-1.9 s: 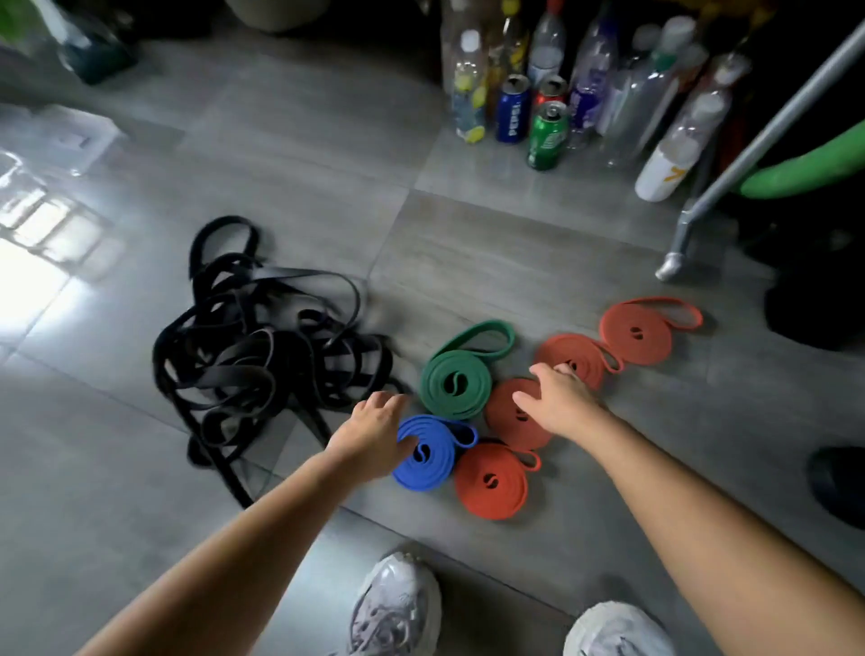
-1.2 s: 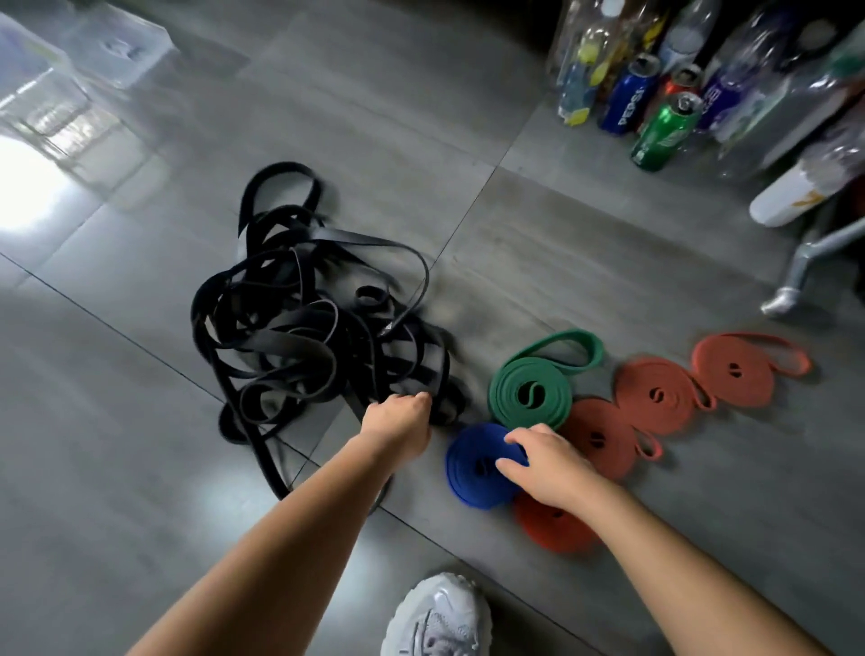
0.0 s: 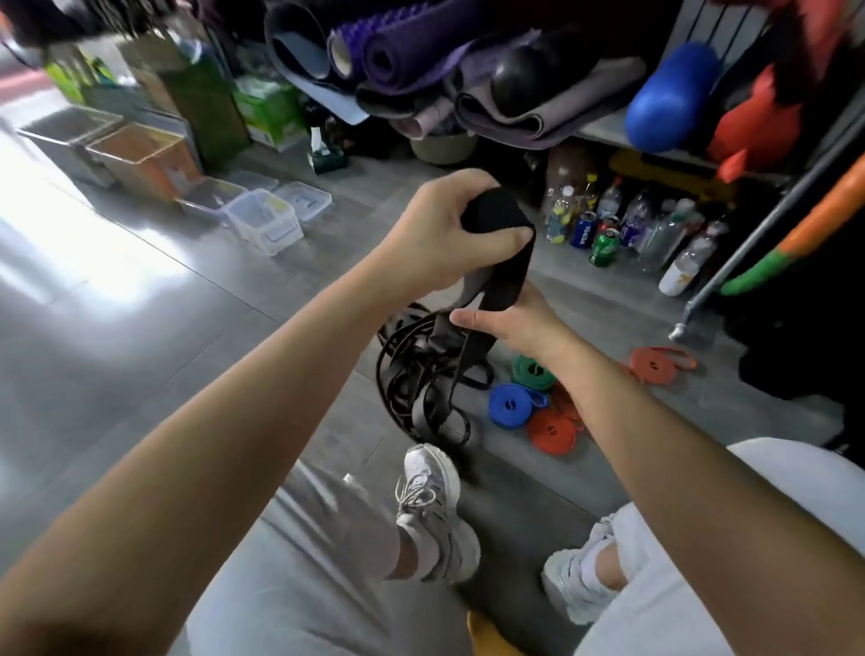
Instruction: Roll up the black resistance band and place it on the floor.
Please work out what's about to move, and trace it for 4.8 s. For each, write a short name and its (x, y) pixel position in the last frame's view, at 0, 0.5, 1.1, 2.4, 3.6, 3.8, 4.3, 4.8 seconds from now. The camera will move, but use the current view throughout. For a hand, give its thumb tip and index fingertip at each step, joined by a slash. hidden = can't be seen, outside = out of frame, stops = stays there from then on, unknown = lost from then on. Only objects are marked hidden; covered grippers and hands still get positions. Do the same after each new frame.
wide black resistance band: (495, 277) (527, 279) (526, 335) (513, 498) (505, 502) (511, 513) (479, 385) (607, 504)
left hand: (525, 235)/(506, 221) (481, 266)/(447, 256) (450, 309)/(433, 298) (473, 433)/(461, 445) (457, 476)/(467, 475) (469, 476)/(475, 484) (432, 192)/(443, 217) (539, 473)/(502, 459)
right hand: (448, 308)/(465, 266) (525, 358)/(530, 341) (551, 362)/(547, 373) (534, 468)/(558, 466) (547, 489)/(556, 487) (556, 456)/(570, 476) (604, 402)/(610, 409) (627, 358)/(629, 387)

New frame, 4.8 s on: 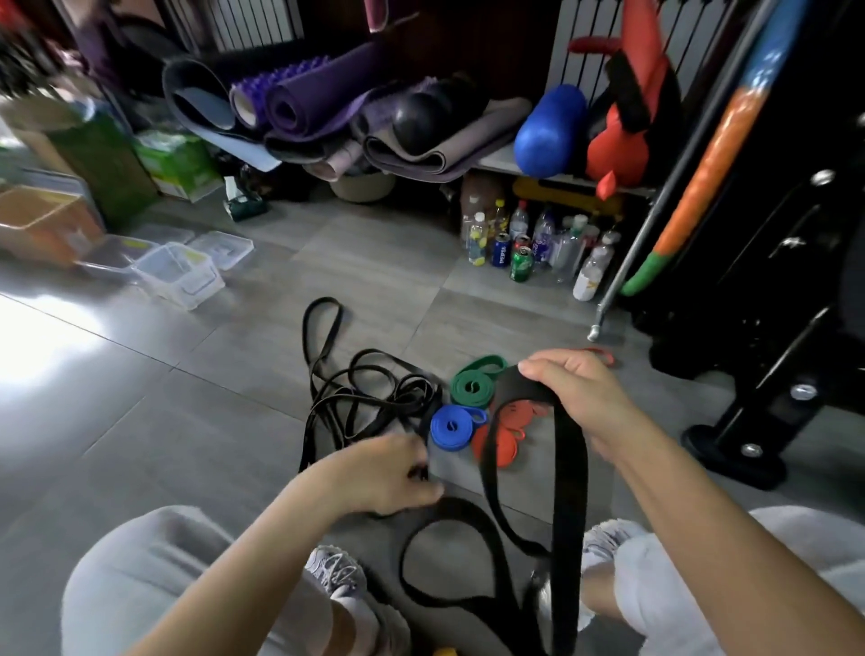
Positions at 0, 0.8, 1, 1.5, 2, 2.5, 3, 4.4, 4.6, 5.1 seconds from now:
wide black resistance band: (527, 507) (539, 486) (534, 477) (525, 470) (534, 484) (545, 475) (539, 486) (664, 501) (657, 487) (619, 503)
left hand: (452, 490)/(418, 482) (512, 432)/(522, 391) (512, 449)/(526, 402) (498, 471)/(516, 431) (519, 490)/(523, 454) (539, 500)/(549, 466) (527, 520)/(525, 459) (636, 507)/(650, 476) (630, 496)/(637, 459) (611, 507)/(637, 462)
right hand: (515, 366)/(515, 393) (512, 491)/(512, 436) (511, 480)/(515, 423) (500, 488)/(501, 457) (516, 501)/(532, 451) (535, 505)/(539, 451) (520, 514)/(524, 471) (660, 534)/(676, 509) (667, 550)/(667, 487) (598, 521)/(595, 479)

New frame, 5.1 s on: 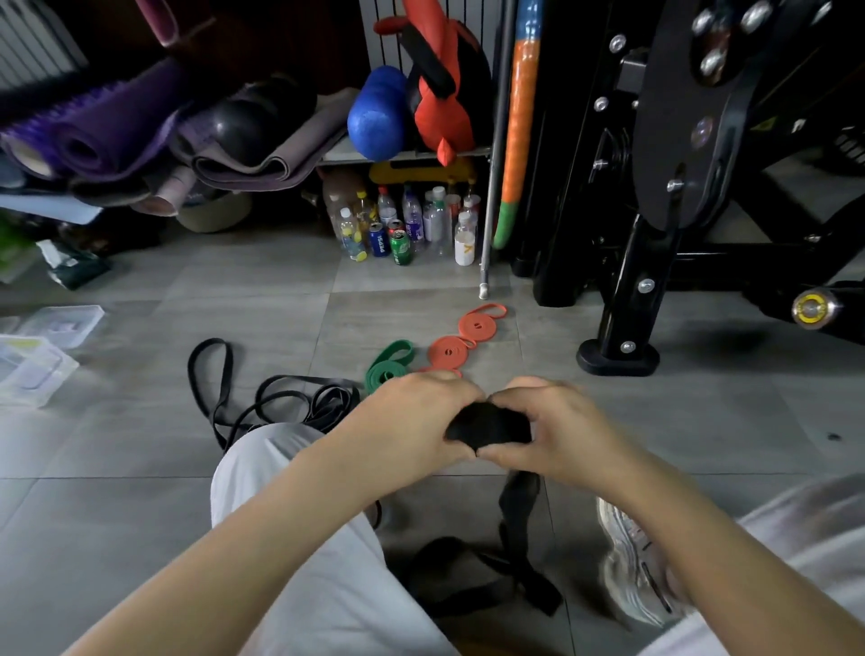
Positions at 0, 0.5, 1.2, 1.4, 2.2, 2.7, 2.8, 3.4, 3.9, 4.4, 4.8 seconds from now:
wide black resistance band: (489, 427) (477, 380) (482, 355) (487, 299) (393, 182) (394, 245) (398, 259) (415, 305) (409, 281) (408, 290) (426, 318)
left hand: (482, 434)/(496, 386) (474, 397)/(470, 352) (476, 365)/(491, 322) (479, 310)/(482, 260) (397, 174)/(395, 136) (373, 245)/(377, 221) (375, 263)/(383, 238) (409, 320)/(415, 269) (400, 296)/(396, 243) (405, 315)/(401, 249) (423, 337)/(419, 271)
right hand: (476, 451)/(466, 415) (486, 441)/(481, 373) (481, 395)/(482, 338) (492, 345)/(495, 296) (399, 207)/(393, 163) (414, 281)/(408, 236) (417, 291)/(413, 249) (428, 360)/(422, 299) (461, 301)/(447, 249) (441, 333)/(435, 274) (439, 344)/(432, 297)

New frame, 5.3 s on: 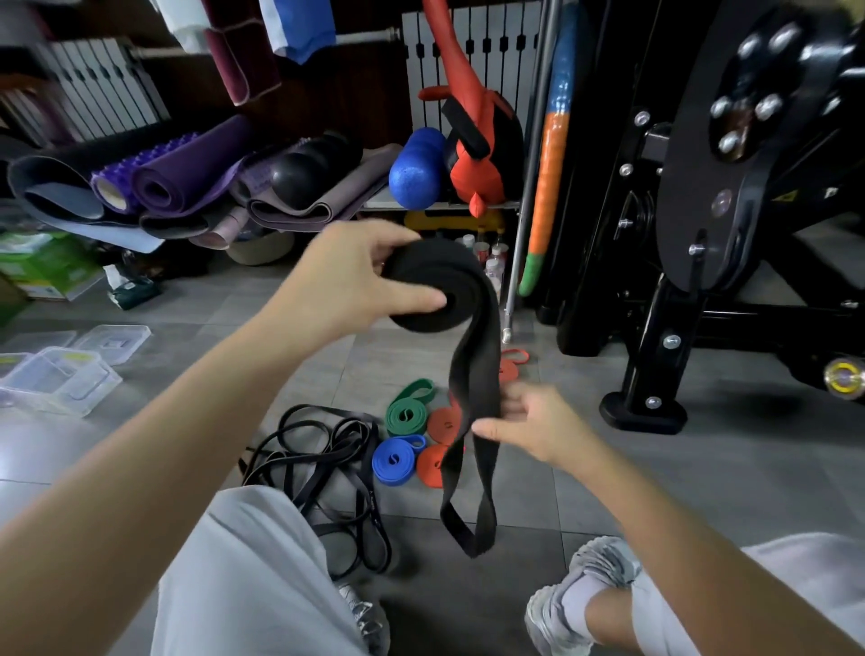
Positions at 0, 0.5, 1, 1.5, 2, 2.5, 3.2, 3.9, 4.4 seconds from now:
wide black resistance band: (435, 288) (300, 222) (242, 265) (341, 307) (412, 340) (418, 360) (458, 393) (444, 404) (468, 436)
left hand: (445, 304)/(444, 255) (306, 218)/(286, 187) (248, 261)/(227, 237) (344, 323)/(343, 279) (414, 358)/(418, 310) (415, 380)/(417, 329) (459, 423)/(452, 368) (434, 427)/(439, 375) (470, 461)/(474, 381)
right hand: (474, 432)/(472, 406) (525, 538)/(529, 518) (599, 478)/(608, 480) (592, 484)/(608, 488) (500, 415)/(506, 386) (450, 402)/(453, 354) (467, 418)/(465, 375) (475, 445)/(472, 390) (476, 460)/(475, 426)

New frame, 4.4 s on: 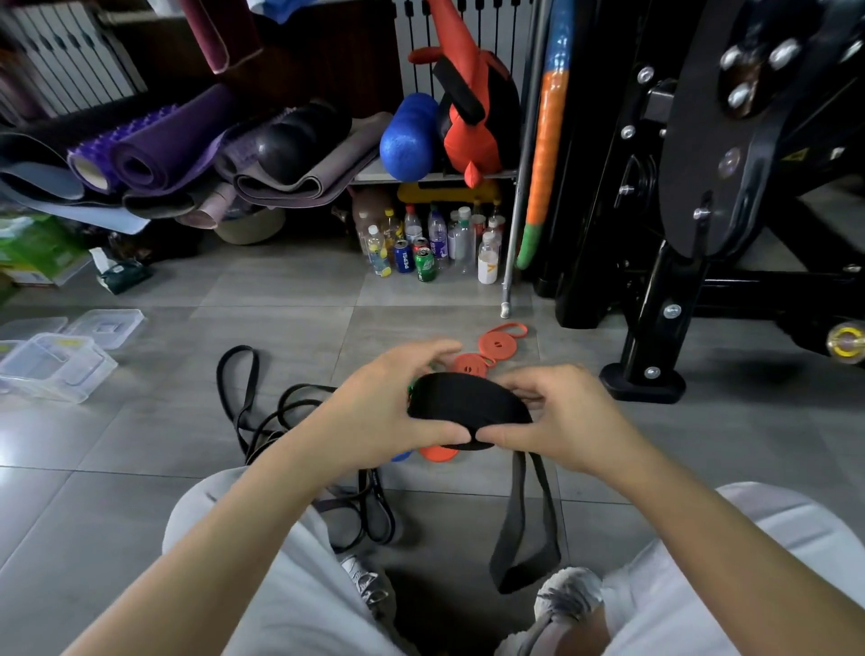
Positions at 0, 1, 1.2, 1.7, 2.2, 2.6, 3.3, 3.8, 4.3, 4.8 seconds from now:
wide black resistance band: (468, 411) (454, 402) (457, 403) (462, 407) (447, 386) (456, 380) (454, 407) (451, 406) (454, 404) (463, 400)
left hand: (471, 437)/(473, 355) (443, 420)/(445, 378) (445, 418)/(453, 377) (456, 398)/(467, 365) (441, 406)/(449, 355) (441, 402)/(443, 352) (449, 424)/(455, 376) (453, 438)/(443, 378) (454, 422)/(455, 372) (467, 417)/(449, 366)
right hand: (476, 435)/(475, 401) (479, 437)/(476, 388) (483, 440)/(476, 385) (478, 434)/(471, 388) (476, 452)/(471, 391) (485, 424)/(484, 368) (478, 448)/(474, 394) (478, 421)/(471, 384) (483, 433)/(477, 381) (500, 423)/(496, 377)

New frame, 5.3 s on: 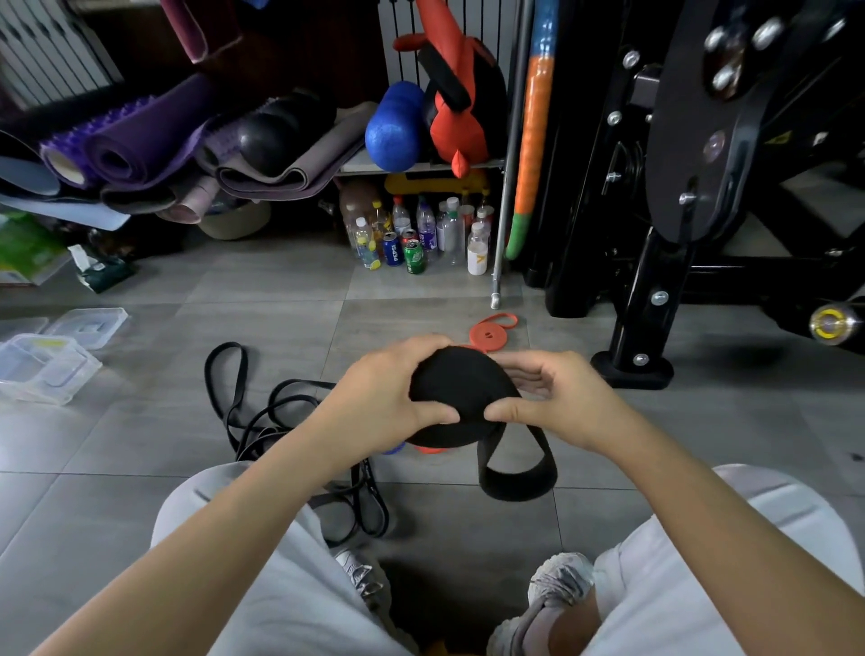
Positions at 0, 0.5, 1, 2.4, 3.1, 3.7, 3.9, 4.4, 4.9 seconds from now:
wide black resistance band: (461, 398) (453, 357) (456, 351) (486, 343) (494, 389) (499, 399) (504, 402) (502, 408) (488, 404)
left hand: (460, 410)/(462, 344) (459, 365)/(433, 314) (452, 353)/(429, 310) (478, 340)/(468, 346) (486, 386)/(481, 378) (487, 390)/(476, 390) (483, 401)/(481, 415) (481, 415)/(484, 414) (469, 395)/(475, 388)
right hand: (483, 417)/(470, 359) (501, 376)/(519, 348) (502, 359)/(521, 337) (503, 347)/(510, 343) (499, 396)/(507, 406) (493, 394)/(509, 412) (496, 396)/(511, 419) (497, 408)/(526, 408) (487, 411)/(509, 421)

